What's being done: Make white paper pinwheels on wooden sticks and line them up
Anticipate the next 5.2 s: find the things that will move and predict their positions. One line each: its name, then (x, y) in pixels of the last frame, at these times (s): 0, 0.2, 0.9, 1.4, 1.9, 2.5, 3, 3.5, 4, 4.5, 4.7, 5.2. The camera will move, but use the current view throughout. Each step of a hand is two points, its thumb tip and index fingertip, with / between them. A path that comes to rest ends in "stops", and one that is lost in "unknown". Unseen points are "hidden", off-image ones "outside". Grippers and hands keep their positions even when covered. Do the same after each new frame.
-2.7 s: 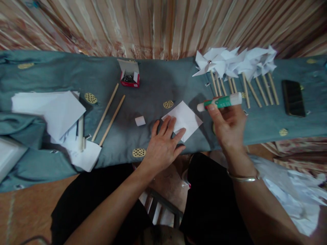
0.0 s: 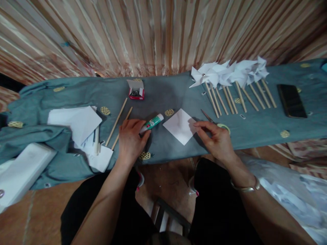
white paper square for a pinwheel: (181, 127) (183, 126) (183, 124) (183, 130) (182, 131) (182, 130) (182, 130) (182, 130) (183, 130) (181, 133) (180, 135) (182, 136)
left hand: (150, 130)/(147, 121) (169, 139)/(173, 130) (180, 137)/(182, 135) (184, 146)/(187, 146) (183, 145)/(186, 141) (182, 142)/(185, 141) (182, 141)/(185, 140) (182, 143)/(184, 141) (182, 143)/(184, 140) (175, 141)/(180, 135) (185, 150)/(185, 145) (182, 152)/(183, 151)
right hand: (196, 128)/(192, 126) (196, 137)/(188, 128) (191, 140)/(188, 131) (190, 145)/(188, 142) (188, 138)/(187, 139) (187, 138)/(188, 138) (191, 138)/(185, 134) (187, 140)/(180, 136) (198, 136)/(190, 126) (200, 143)/(192, 135) (199, 145)/(190, 139) (196, 150)/(189, 145)

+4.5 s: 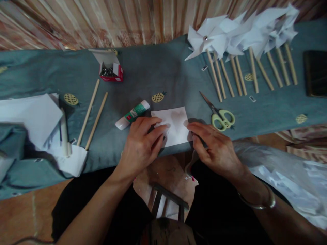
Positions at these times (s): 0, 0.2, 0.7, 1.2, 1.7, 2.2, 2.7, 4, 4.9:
white paper square for a pinwheel: (171, 127) (171, 128) (173, 130) (174, 131) (173, 131) (173, 130) (173, 131) (176, 131) (172, 131)
left hand: (163, 137)/(169, 129) (176, 148)/(177, 141) (172, 150)/(174, 148) (173, 153)/(177, 146) (173, 152)/(178, 148) (173, 151)/(177, 148) (173, 150)/(178, 148) (169, 148)/(173, 144) (175, 149)/(176, 149)
right hand: (195, 138)/(185, 128) (194, 141)/(183, 133) (190, 146)/(182, 141) (181, 141)/(178, 141) (178, 139)/(177, 138) (178, 140)/(178, 141) (178, 139)/(174, 138) (192, 136)/(179, 128) (195, 141)/(183, 134)

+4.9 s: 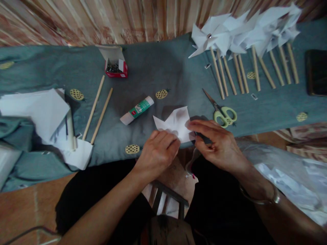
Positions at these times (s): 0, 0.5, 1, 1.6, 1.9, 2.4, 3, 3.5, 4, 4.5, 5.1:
right hand: (198, 136)/(186, 129) (189, 141)/(188, 140) (182, 133)/(180, 135) (181, 133)/(179, 135) (181, 133)/(178, 135) (181, 132)/(179, 135) (181, 133)/(178, 135) (181, 133)/(178, 135) (181, 133)/(180, 135) (181, 134)/(180, 136) (182, 135)/(177, 134)

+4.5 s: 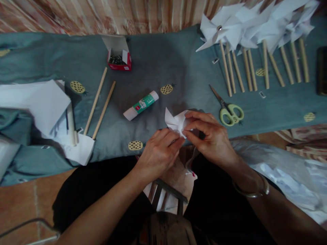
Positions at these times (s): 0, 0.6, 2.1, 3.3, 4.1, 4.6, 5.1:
white paper square for a pinwheel: (179, 124) (178, 124) (179, 125) (182, 131) (179, 129) (180, 128) (178, 132)
left hand: (181, 145)/(184, 141) (181, 145)/(185, 141) (181, 145)/(183, 139) (162, 133)/(175, 126) (177, 147)/(183, 142) (175, 152)/(182, 146) (175, 151)/(181, 144)
right hand: (186, 131)/(185, 133) (187, 132)/(182, 131) (189, 137)/(177, 133) (202, 134)/(193, 127) (201, 138)/(187, 128) (198, 136)/(185, 132) (198, 140)/(186, 137)

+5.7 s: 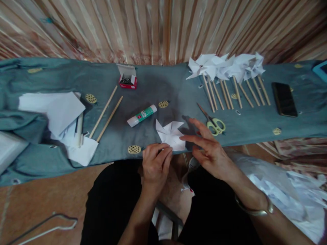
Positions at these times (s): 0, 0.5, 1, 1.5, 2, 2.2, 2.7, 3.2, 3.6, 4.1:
right hand: (194, 148)/(180, 140) (183, 148)/(180, 144) (178, 142)/(176, 142) (177, 144)/(176, 142) (176, 143)/(175, 141) (176, 141)/(174, 141) (175, 142)/(173, 140) (174, 141)/(171, 140) (174, 141)/(171, 139) (174, 142)/(167, 137)

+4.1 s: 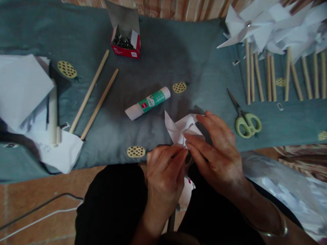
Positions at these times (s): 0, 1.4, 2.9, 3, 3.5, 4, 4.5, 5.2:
right hand: (193, 145)/(184, 138) (197, 145)/(184, 136) (201, 143)/(188, 133) (202, 144)/(188, 134) (196, 146)/(184, 136) (199, 145)/(183, 135) (193, 145)/(178, 136) (200, 139)/(205, 117)

